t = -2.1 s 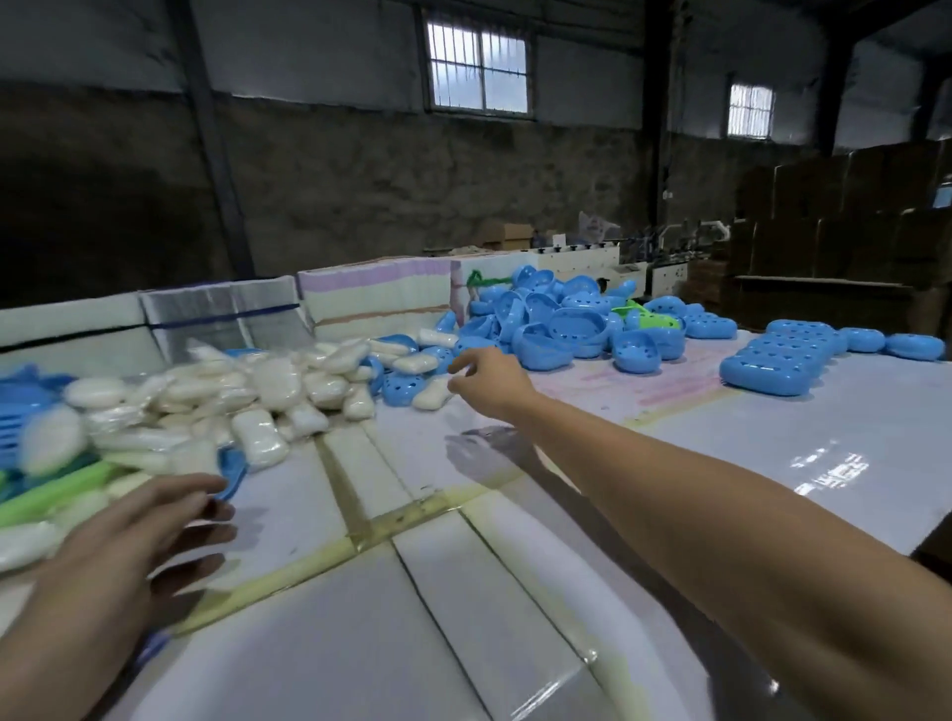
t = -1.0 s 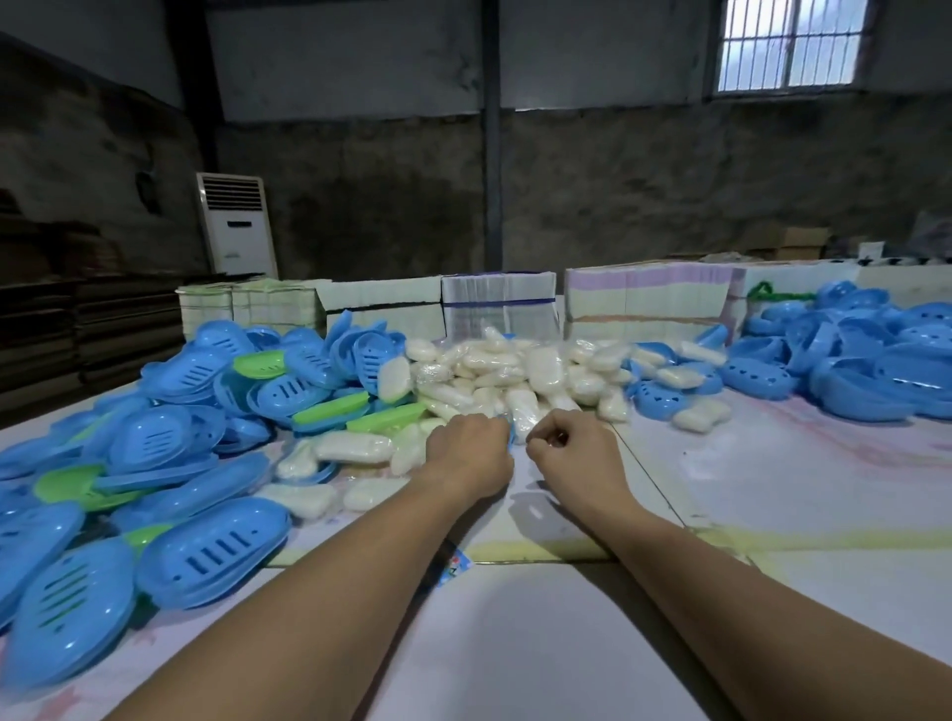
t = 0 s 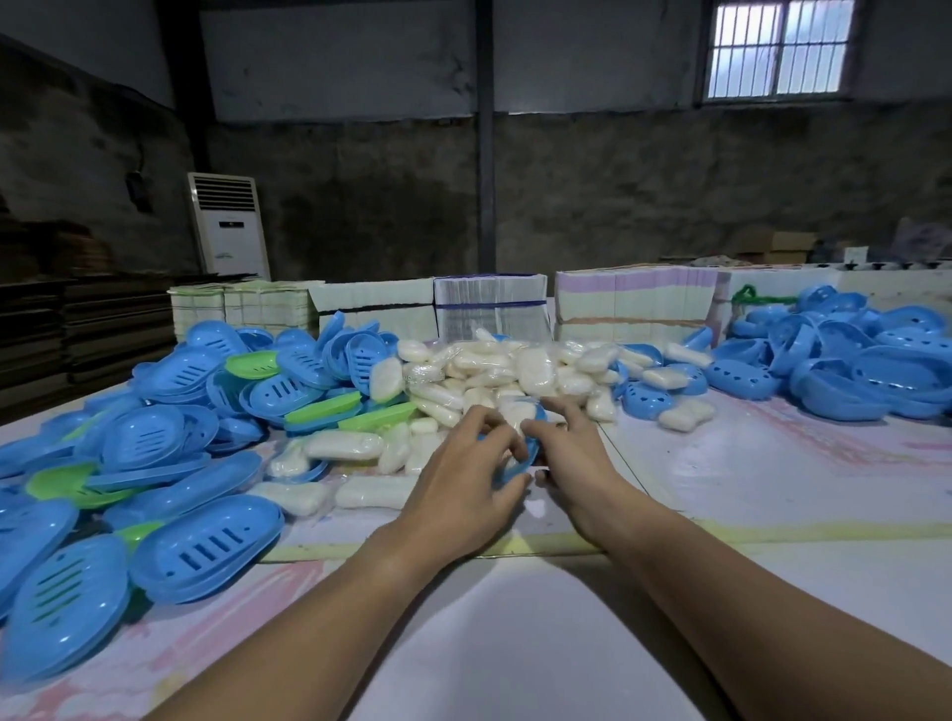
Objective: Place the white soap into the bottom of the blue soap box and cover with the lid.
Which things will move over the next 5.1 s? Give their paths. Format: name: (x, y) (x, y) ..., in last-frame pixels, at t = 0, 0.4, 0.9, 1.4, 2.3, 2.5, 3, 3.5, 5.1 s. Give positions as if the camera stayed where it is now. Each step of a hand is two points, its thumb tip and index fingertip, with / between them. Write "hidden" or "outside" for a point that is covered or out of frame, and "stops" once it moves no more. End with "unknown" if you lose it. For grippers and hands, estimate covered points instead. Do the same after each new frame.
blue slotted soap box base: (519, 453) (483, 449) (478, 446) (473, 440) (478, 459) (480, 468) (476, 468) (469, 460) hidden
white wrapped soap bar: (516, 416) (480, 443) (481, 442) (476, 436) (481, 456) (484, 467) (479, 475) hidden hidden
blue perforated soap box lid: (646, 400) (646, 400) (631, 393) (638, 390) (496, 425) (503, 435) (498, 441) (491, 441) hidden
left hand: (529, 469)/(523, 451) (480, 424)/(506, 427) (483, 426)/(477, 413) (474, 415)/(475, 408) (468, 405)/(500, 417) (471, 412)/(504, 422) (463, 408)/(474, 393) (453, 408)/(461, 388) unknown
right hand: (524, 425)/(530, 397) (493, 423)/(489, 388) (621, 409)/(634, 395) (626, 399)/(656, 373) (492, 431)/(482, 388) (485, 426)/(501, 379) (477, 434)/(496, 384) (472, 436)/(495, 396) unknown

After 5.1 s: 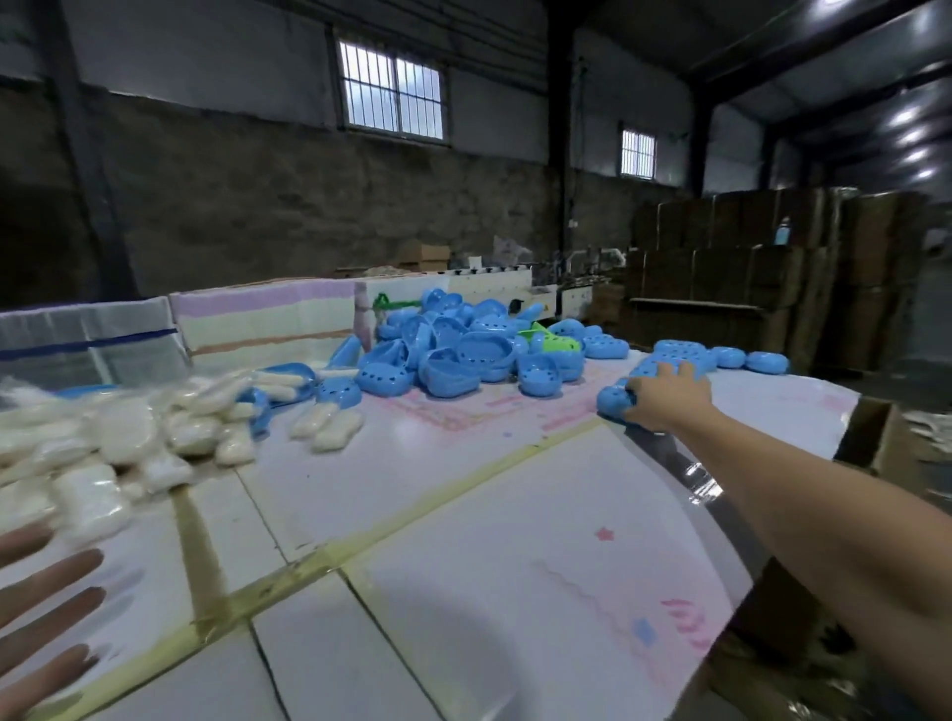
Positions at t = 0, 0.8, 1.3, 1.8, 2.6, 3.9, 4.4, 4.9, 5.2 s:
green slotted soap box base: outside outside outside outside outside hidden (82, 604) stops

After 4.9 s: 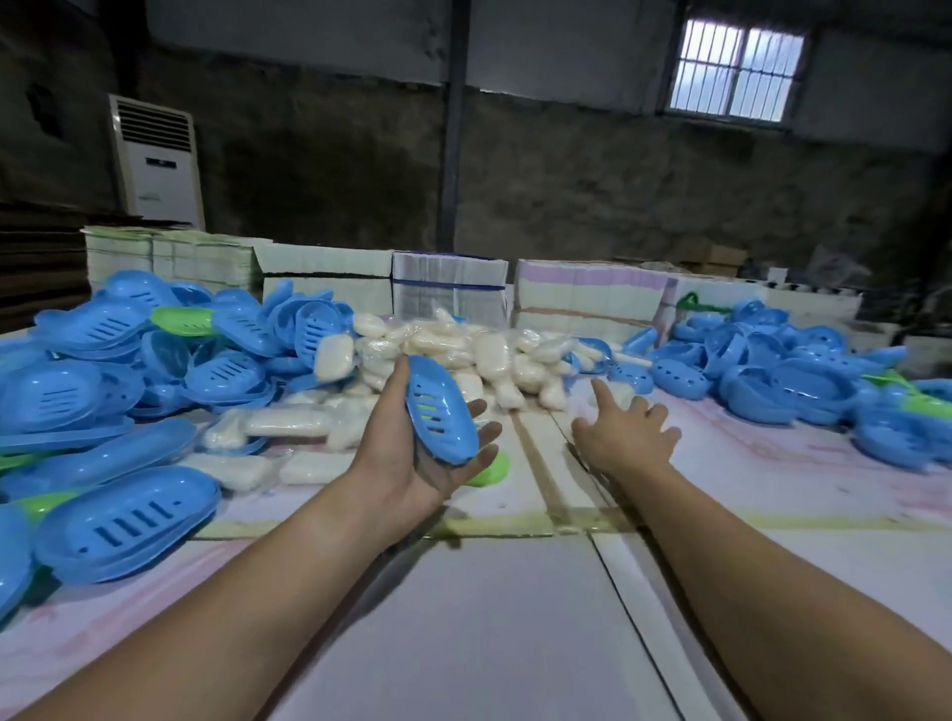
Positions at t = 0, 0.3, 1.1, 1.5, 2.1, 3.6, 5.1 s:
blue slotted soap box base: (440, 409) (449, 411) (442, 434) (440, 442) (429, 435) (445, 430) (422, 427)
white wrapped soap bar: (640, 406) (641, 402) (465, 409) (450, 427) (427, 418) (452, 420) hidden
blue perforated soap box lid: (628, 378) (628, 378) (628, 378) (628, 378) (628, 378) (596, 360) (434, 408)
left hand: (408, 356)/(465, 384) (421, 356)/(479, 388) (414, 368)/(472, 388) (411, 381)/(473, 401) (401, 379)/(470, 396) (416, 370)/(468, 394) (388, 366)/(451, 384)
right hand: (581, 416)/(599, 383) (599, 422)/(615, 417) (474, 402)/(474, 404) (452, 414)/(456, 416) (431, 437)/(431, 410) (601, 361)/(594, 355) (429, 431)/(436, 367)

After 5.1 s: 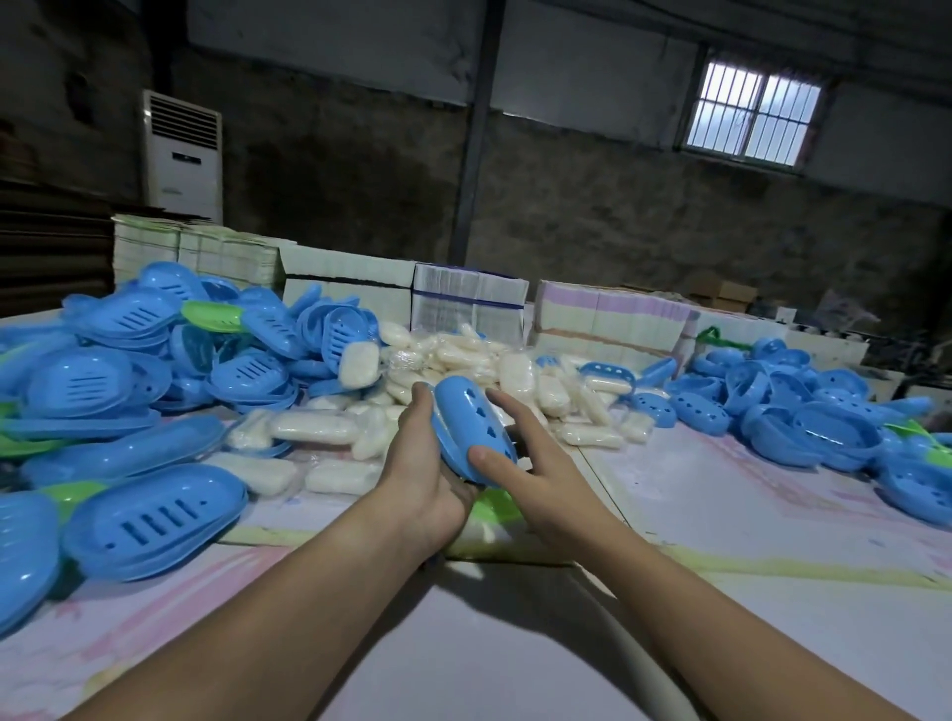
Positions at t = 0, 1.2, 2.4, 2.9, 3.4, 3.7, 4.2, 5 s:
blue slotted soap box base: (454, 444) (468, 452) hidden hidden outside hidden hidden hidden
blue perforated soap box lid: (474, 427) (479, 435) hidden hidden outside hidden hidden hidden

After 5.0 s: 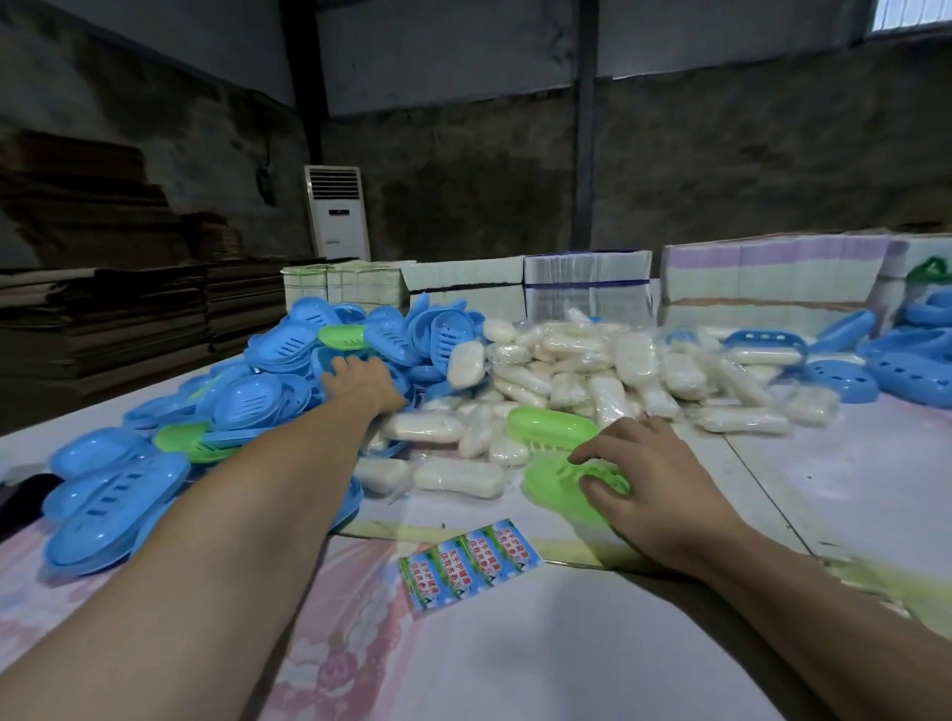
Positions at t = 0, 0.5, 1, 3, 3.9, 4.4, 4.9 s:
blue slotted soap box base: (390, 381) (395, 361) (526, 375) (673, 442) (646, 461) (639, 466) (646, 453)
white wrapped soap bar: (809, 404) (809, 404) (809, 404) hidden (653, 424) (639, 452) (642, 442)
left hand: (406, 400)/(371, 377) (394, 372)/(397, 348) (518, 357)/(555, 375) (629, 369)/(693, 415) (619, 374)/(690, 409) (599, 382)/(686, 421) (625, 368)/(673, 407)
right hand: (580, 473)/(563, 451) (589, 471)/(573, 453) (597, 423)/(592, 373) (811, 418)/(809, 392) (625, 420)/(661, 374) (630, 421)/(626, 393) (814, 392)/(813, 369)

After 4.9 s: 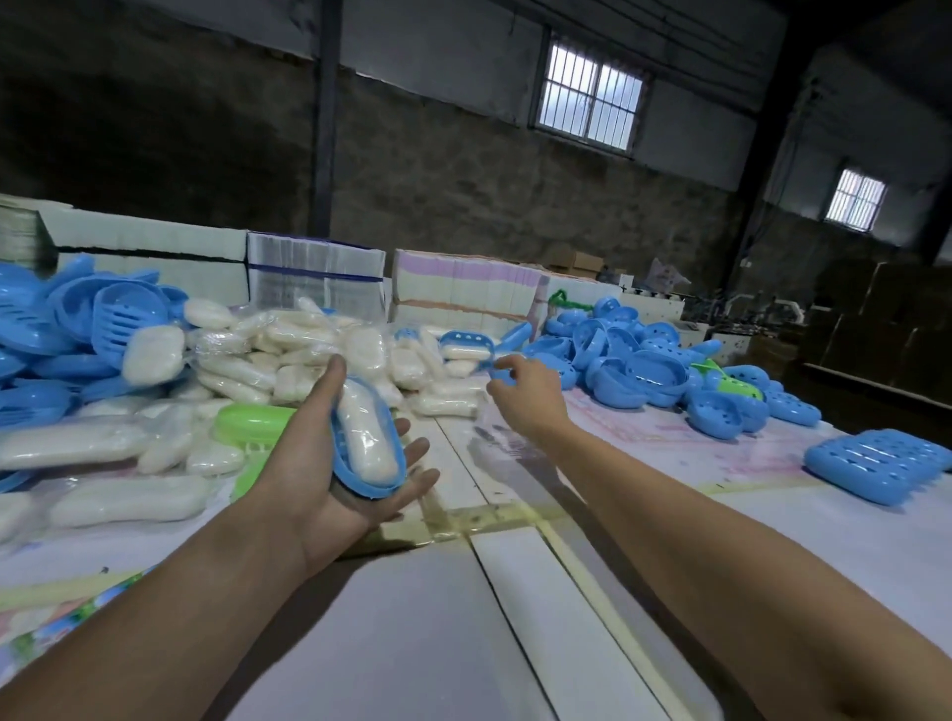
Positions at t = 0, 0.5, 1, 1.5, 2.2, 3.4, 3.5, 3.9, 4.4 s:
blue slotted soap box base: (364, 442) (357, 445) (365, 445) (326, 442) (366, 434) (344, 440) (341, 441) (330, 432) (331, 429)
white wrapped soap bar: (366, 431) (361, 437) (369, 436) (331, 442) (365, 428) (354, 442) (354, 452) hidden hidden
blue perforated soap box lid: (614, 387) (618, 384) (526, 352) (337, 385) (367, 415) (342, 387) (333, 396) (318, 412) (315, 409)
left hand: (350, 360)/(394, 397) (337, 372)/(393, 405) (342, 373)/(394, 408) (305, 359)/(364, 373) (348, 365)/(403, 382) (325, 361)/(384, 382) (310, 358)/(380, 381) (282, 355)/(360, 381) (289, 352)/(351, 377)
right hand: (495, 381)/(495, 363) (584, 393)/(594, 388) (522, 356)/(539, 339) (392, 379)/(381, 377) (359, 410)/(358, 351) (357, 406)/(360, 344) (345, 415)/(355, 346) (342, 406)/(345, 352) (334, 413)/(349, 351)

